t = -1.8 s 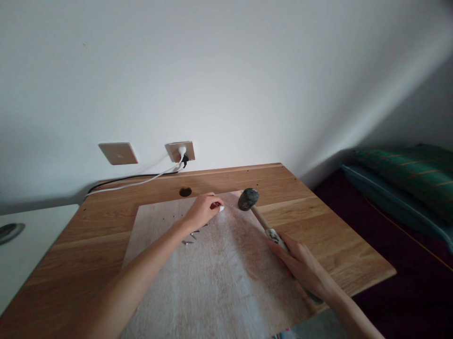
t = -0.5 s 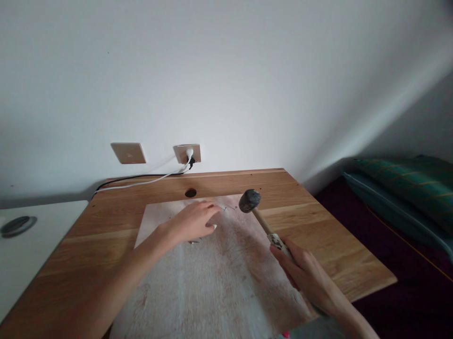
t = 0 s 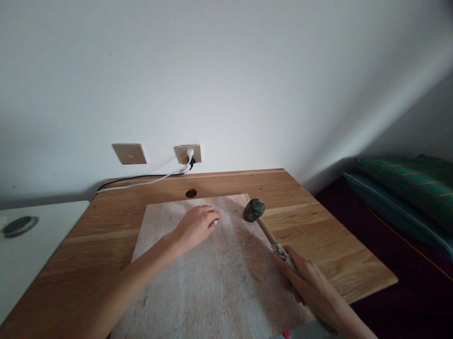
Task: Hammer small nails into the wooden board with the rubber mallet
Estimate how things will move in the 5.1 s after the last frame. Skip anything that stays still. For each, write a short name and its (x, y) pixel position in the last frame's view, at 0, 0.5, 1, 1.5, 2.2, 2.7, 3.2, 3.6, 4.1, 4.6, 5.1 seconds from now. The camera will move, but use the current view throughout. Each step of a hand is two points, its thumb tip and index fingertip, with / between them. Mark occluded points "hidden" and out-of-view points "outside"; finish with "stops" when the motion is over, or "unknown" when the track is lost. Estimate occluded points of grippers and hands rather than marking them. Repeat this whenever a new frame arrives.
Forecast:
rubber mallet with wooden handle: (273, 240) (272, 240) (272, 239) (254, 234) (241, 227) (246, 232) (255, 248) (255, 248) (255, 248) (237, 227) (230, 228)
left hand: (212, 221)/(218, 225) (215, 210)/(217, 210) (213, 211)/(218, 212) (212, 212)/(217, 206) (208, 213)/(216, 199) (205, 216)/(214, 205) (192, 233)/(202, 238) (201, 210)/(207, 210) (203, 212)/(207, 214) (201, 214)/(208, 203) (199, 214)/(208, 198)
right hand: (275, 257)/(278, 266) (276, 258)/(279, 267) (276, 258)/(279, 266) (258, 252)/(259, 259) (244, 242)/(245, 245) (251, 249)/(251, 251) (259, 266)/(258, 270) (259, 265)/(258, 269) (259, 265)/(257, 270) (240, 244)/(242, 251) (234, 245)/(235, 248)

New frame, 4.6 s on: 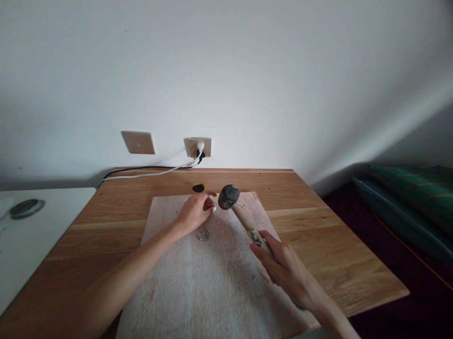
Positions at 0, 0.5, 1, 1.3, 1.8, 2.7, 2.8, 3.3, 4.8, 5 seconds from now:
rubber mallet with wooden handle: (248, 226) (241, 225) (252, 240) (257, 250) (257, 250) (257, 250) (256, 248) (233, 223) (252, 248) (254, 251)
small metal nail: (214, 206) (211, 207) (206, 208) stops
small metal nail: hidden hidden hidden hidden (205, 214) (205, 208) (204, 207) (203, 208) (194, 208) (194, 208)
left hand: (209, 209)/(217, 198) (207, 209)/(217, 194) (203, 219)/(213, 214) (200, 232)/(207, 239) (200, 217)/(207, 220) (201, 210)/(205, 210) (202, 209)/(205, 210) (197, 210)/(207, 194) (199, 228)/(207, 228) (201, 231)/(212, 238)
right hand: (251, 244)/(251, 250) (244, 244)/(244, 247) (255, 258)/(254, 261) (263, 268)/(259, 270) (263, 267)/(259, 267) (264, 268)/(261, 261) (262, 267)/(259, 262) (237, 242)/(239, 246) (257, 266)/(255, 262) (260, 268)/(256, 264)

